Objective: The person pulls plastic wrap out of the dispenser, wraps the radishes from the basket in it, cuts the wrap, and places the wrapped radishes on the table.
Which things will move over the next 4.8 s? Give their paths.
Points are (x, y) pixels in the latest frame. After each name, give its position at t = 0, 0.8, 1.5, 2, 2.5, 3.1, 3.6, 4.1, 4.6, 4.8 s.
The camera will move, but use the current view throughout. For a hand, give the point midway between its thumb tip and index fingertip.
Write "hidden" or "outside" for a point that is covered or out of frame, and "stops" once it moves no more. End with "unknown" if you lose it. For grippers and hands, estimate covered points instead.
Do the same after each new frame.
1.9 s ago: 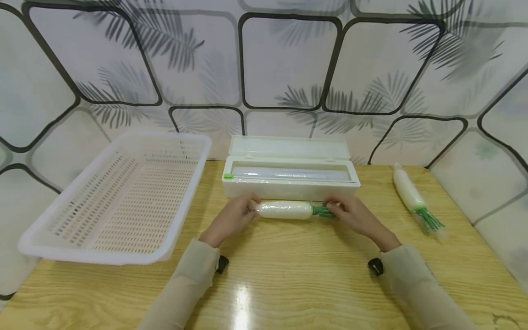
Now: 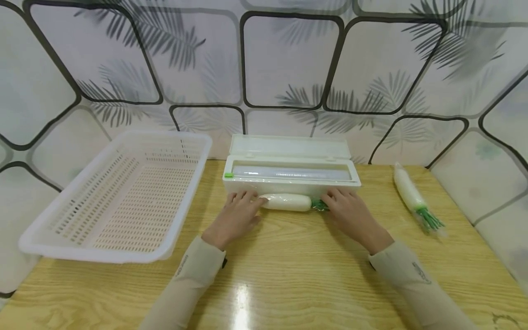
left hand: (264, 210) (234, 174) stops
right hand: (325, 204) (291, 189) (238, 176) (227, 176) (229, 177) (236, 180) (263, 177) (321, 181) (346, 182) (354, 183)

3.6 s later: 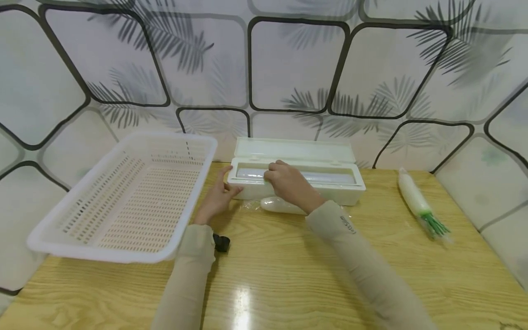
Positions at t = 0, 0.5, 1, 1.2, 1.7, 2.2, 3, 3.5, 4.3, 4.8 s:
clear plastic wrap sheet: (279, 198) (279, 198) (279, 198) (279, 198) (302, 197) (303, 197) (301, 197) (302, 197) (307, 196) (310, 203)
left hand: (237, 176) (237, 176) (237, 175) (238, 175) (233, 176) (238, 176) (243, 177) (245, 180) (246, 180) (247, 191)
right hand: (267, 179) (326, 184) (351, 185) (359, 186) (357, 186) (351, 186) (352, 187) (350, 185) (353, 188) (353, 192)

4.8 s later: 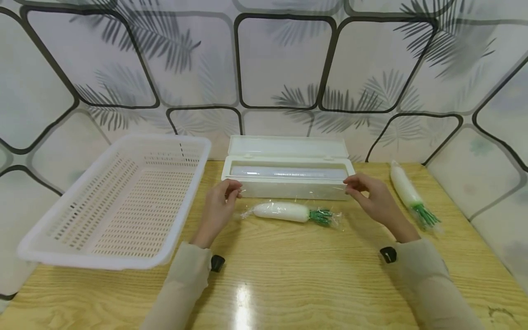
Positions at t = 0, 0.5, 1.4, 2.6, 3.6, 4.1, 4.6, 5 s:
clear plastic wrap sheet: (291, 200) (290, 212) (291, 219) (292, 217) (293, 217) (292, 215) (294, 220) (294, 223)
left hand: (239, 189) (236, 209) (241, 224) (253, 213) (252, 217) (248, 211) stops
right hand: (345, 187) (346, 208) (338, 216) (331, 219) (334, 216) (334, 215) (337, 219) (337, 223)

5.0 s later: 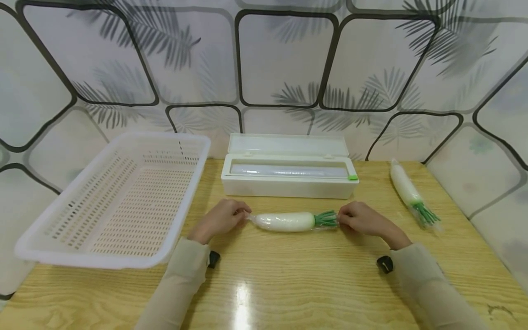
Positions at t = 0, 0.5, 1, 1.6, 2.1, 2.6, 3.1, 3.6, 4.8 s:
white radish with green stalks: (295, 222) (295, 223) (294, 224) (295, 225) (293, 225) (294, 226) (319, 222) (349, 220) (394, 194)
clear plastic wrap sheet: (295, 222) (295, 223) (294, 224) (294, 225) (292, 225) (293, 226) (317, 222) (347, 220) (393, 193)
left hand: (248, 214) (250, 216) (250, 219) (248, 215) (246, 215) (245, 214) (263, 215) (290, 220) (335, 223)
right hand: (337, 222) (337, 224) (339, 225) (336, 218) (302, 219) (296, 226) (323, 221) (351, 220) (398, 196)

